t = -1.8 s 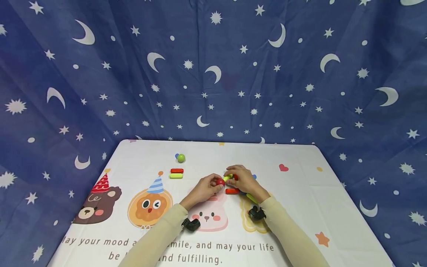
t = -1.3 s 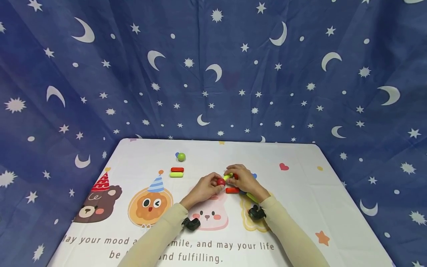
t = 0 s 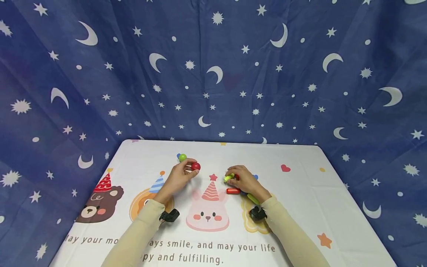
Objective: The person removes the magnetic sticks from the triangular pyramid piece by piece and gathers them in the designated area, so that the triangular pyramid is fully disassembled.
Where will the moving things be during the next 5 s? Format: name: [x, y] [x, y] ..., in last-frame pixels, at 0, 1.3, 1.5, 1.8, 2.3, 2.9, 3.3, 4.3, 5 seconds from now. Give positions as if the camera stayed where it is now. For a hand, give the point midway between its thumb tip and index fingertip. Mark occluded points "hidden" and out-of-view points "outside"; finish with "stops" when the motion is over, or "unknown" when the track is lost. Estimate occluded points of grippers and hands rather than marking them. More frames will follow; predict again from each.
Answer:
red magnetic ball: [195, 167] [173, 157] [173, 157] stops
left hand: [197, 166] [173, 156] [173, 157] [173, 158] [174, 159] [173, 153] [186, 154] [227, 174] [229, 177]

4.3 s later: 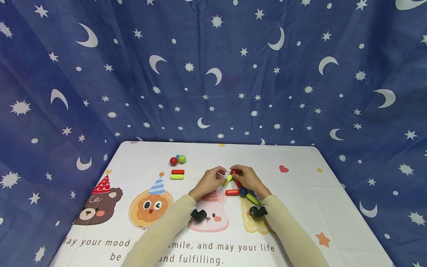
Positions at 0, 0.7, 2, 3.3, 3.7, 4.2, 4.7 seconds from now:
yellow-green magnetic stick: [228, 179] [227, 177] [203, 172] [177, 177] [175, 179] stops
left hand: [226, 175] [228, 178] [206, 172] [178, 177] [175, 179] stops

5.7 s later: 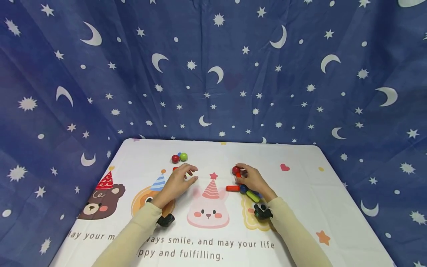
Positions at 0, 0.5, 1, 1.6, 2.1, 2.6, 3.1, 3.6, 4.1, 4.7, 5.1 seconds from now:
red magnetic ball: [236, 171] [230, 174] [226, 176] [225, 177] [225, 176] [224, 176] [223, 174] [214, 167] [201, 164] [190, 160] [183, 159]
red magnetic stick: [233, 188] [236, 191] stops
left hand: [198, 174] [215, 175] [224, 175] [228, 178] [227, 177] [226, 177] [225, 174] [215, 168] [202, 164] [191, 160] [184, 159]

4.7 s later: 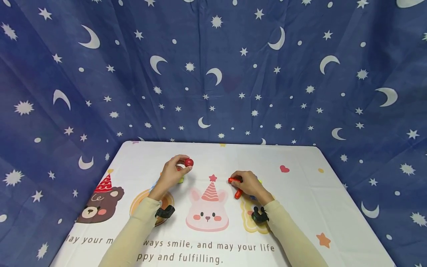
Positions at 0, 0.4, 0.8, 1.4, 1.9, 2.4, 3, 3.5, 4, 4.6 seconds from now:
red magnetic ball: [189, 162] [182, 161] [173, 160] [166, 161] [165, 163] stops
left hand: [190, 163] [183, 161] [174, 160] [166, 161] [165, 162] [167, 162] [163, 158] [174, 156] [192, 159] [208, 168]
right hand: [230, 181] [230, 181] [230, 181] [230, 181] [230, 181] [230, 181] [230, 181] [231, 181] [235, 182] [240, 182]

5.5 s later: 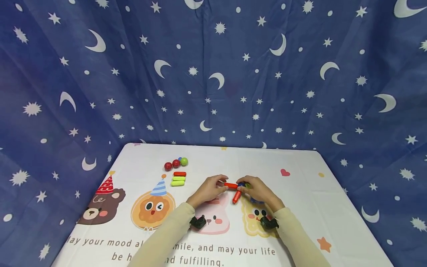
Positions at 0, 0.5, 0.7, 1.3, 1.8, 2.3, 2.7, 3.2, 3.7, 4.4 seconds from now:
red magnetic stick: [231, 185] [229, 187] [229, 187] [229, 187] [228, 186] [227, 186] [220, 183] [212, 180] [203, 178] [188, 179]
left hand: [227, 183] [229, 187] [229, 187] [229, 187] [228, 188] [227, 187] [221, 184] [213, 181] [204, 179] [189, 180]

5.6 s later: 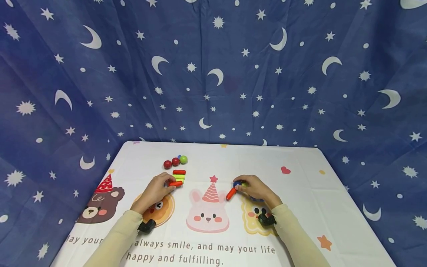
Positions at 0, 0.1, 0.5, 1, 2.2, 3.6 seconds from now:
left hand: [175, 184] [176, 185] [176, 185] [176, 183] [215, 187] [228, 190]

